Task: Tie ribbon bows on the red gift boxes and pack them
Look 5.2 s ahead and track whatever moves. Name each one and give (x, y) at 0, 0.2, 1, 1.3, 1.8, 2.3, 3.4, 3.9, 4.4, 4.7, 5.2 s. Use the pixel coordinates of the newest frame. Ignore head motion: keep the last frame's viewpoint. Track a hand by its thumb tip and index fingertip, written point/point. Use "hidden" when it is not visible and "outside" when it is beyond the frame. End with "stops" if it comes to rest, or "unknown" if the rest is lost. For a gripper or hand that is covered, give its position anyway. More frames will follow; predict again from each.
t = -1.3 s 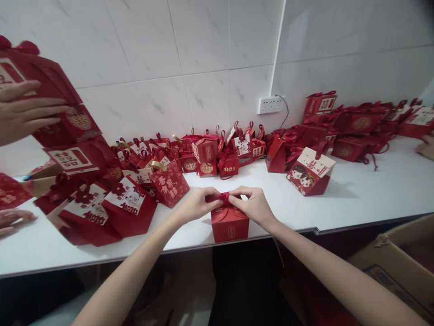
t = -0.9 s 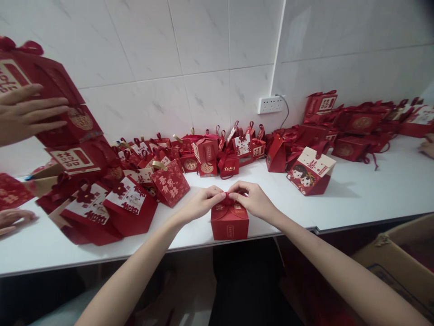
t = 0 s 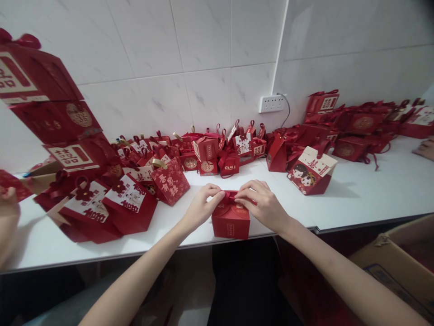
left hand: (225, 192)/(225, 202) (223, 195)/(222, 199) (214, 205)/(214, 207) (215, 206)/(212, 209) (216, 210)/(222, 203) (217, 212)/(231, 205) (221, 209)/(224, 186) (222, 202)/(217, 210) (220, 204)/(215, 211) (222, 205)/(222, 205) (223, 208)/(237, 204)
right hand: (236, 197)/(236, 200) (240, 198)/(239, 201) (258, 205)/(245, 209) (256, 205)/(251, 207) (221, 199)/(224, 203) (242, 192)/(255, 205) (241, 205)/(238, 207) (246, 206)/(243, 205) (256, 208)/(253, 206) (228, 181)/(232, 189) (218, 188)/(222, 192)

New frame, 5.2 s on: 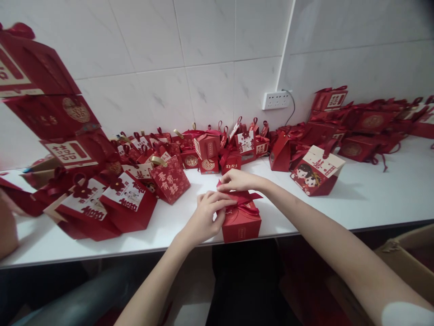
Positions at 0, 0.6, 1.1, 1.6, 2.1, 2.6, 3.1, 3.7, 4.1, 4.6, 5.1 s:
red gift box with ribbon bow: (240, 218) (240, 217) (240, 216) (239, 215) (240, 214) (241, 214) (242, 216) (242, 213) (249, 214) (251, 207) (252, 217)
left hand: (224, 208)/(239, 205) (222, 211)/(243, 200) (224, 207)/(237, 194) (224, 207)/(215, 213) (221, 207)/(217, 220) (221, 207)/(215, 220) (233, 199)/(243, 198) (236, 196)/(240, 187) (234, 216)/(233, 233) (237, 192)/(228, 179) (229, 207)/(227, 201)
right hand: (219, 187)/(223, 191) (235, 181)/(239, 188) (250, 205)/(252, 206) (250, 198)/(248, 203) (254, 197)/(256, 190) (258, 197)/(261, 195) (242, 179)/(244, 187) (238, 187)/(238, 189) (258, 230)/(269, 202) (263, 220)/(271, 188) (263, 236)/(272, 190)

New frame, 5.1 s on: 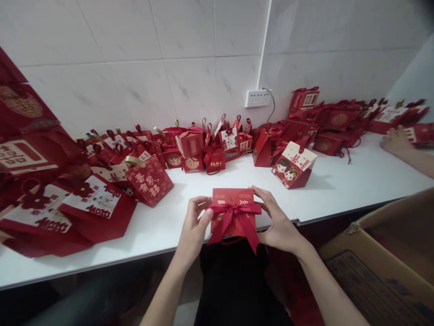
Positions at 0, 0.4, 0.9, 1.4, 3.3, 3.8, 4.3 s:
red gift box with ribbon bow: (234, 215) (235, 219) (239, 218) (250, 224) outside hidden hidden
left hand: (211, 207)/(209, 201) (228, 227)/(226, 233) (263, 265)/(267, 261) (215, 224)/(218, 227) (372, 257)/(402, 254) (371, 267)/(400, 256) (239, 182)/(247, 178)
right hand: (245, 232)/(252, 187) (247, 238)/(257, 191) (254, 241)/(267, 194) (260, 245)/(279, 190) outside unknown

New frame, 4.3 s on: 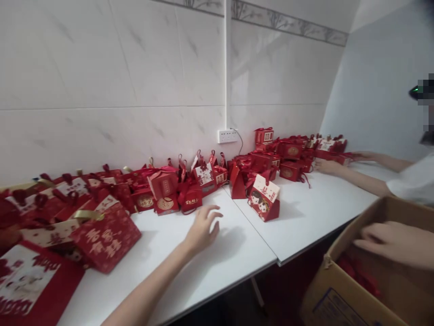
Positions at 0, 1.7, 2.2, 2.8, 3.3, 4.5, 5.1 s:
red gift box with gold lettering and long ribbon: (190, 197) (189, 222) (189, 224) (179, 225) (194, 235) (193, 242) (191, 241)
left hand: (215, 225)/(222, 220) (180, 226)/(169, 234) (125, 182)/(124, 189) (139, 164)/(149, 158) (186, 218)/(190, 219) (186, 222)/(181, 224) (180, 213)/(179, 217)

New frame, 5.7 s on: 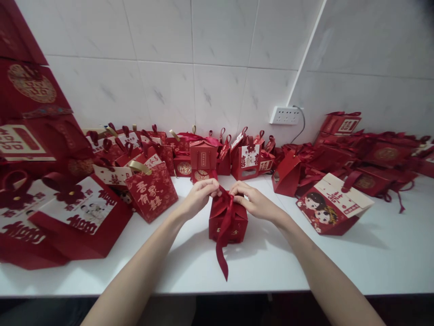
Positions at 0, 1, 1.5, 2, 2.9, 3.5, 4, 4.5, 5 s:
left hand: (222, 185)/(215, 194) (213, 186)/(204, 187) (196, 162)/(192, 167) (189, 164)/(186, 166) (229, 128)/(224, 138) (233, 130)/(229, 139) (238, 140)/(237, 150) (229, 121)/(229, 146) (224, 119)/(227, 136)
right hand: (232, 196)/(232, 202) (232, 198)/(232, 202) (233, 201)/(231, 203) (251, 173)/(248, 180) (228, 150)/(227, 152) (235, 130)/(240, 134) (227, 132)/(242, 135) (228, 129)/(244, 115) (226, 151)/(223, 157)

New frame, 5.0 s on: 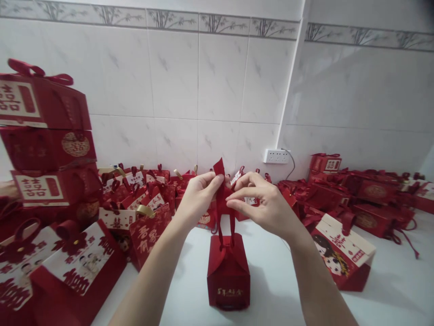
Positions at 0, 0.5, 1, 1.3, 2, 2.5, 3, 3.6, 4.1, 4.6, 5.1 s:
red gift box with gold lettering and long ribbon: (229, 274) (230, 273) (229, 273) (229, 273) (230, 273) (231, 275) (231, 274) (231, 275) (232, 277) (235, 323) outside
left hand: (227, 174)/(230, 185) (229, 179)/(221, 195) (228, 181)/(225, 196) (227, 181)/(220, 197) (227, 182)/(221, 199) (197, 195)/(200, 197) (177, 247)/(176, 255) (216, 252)/(209, 261) (213, 257)/(205, 267) (209, 277)/(195, 287) (210, 282)/(197, 305)
right hand: (230, 200)/(227, 205) (226, 200)/(229, 186) (233, 196)/(229, 181) (232, 197)/(232, 190) (234, 200)/(243, 201) (255, 204)/(260, 200) (298, 247)/(302, 242) (252, 248)/(255, 259) (248, 254)/(260, 262) (263, 293)/(275, 300) (272, 319)/outside

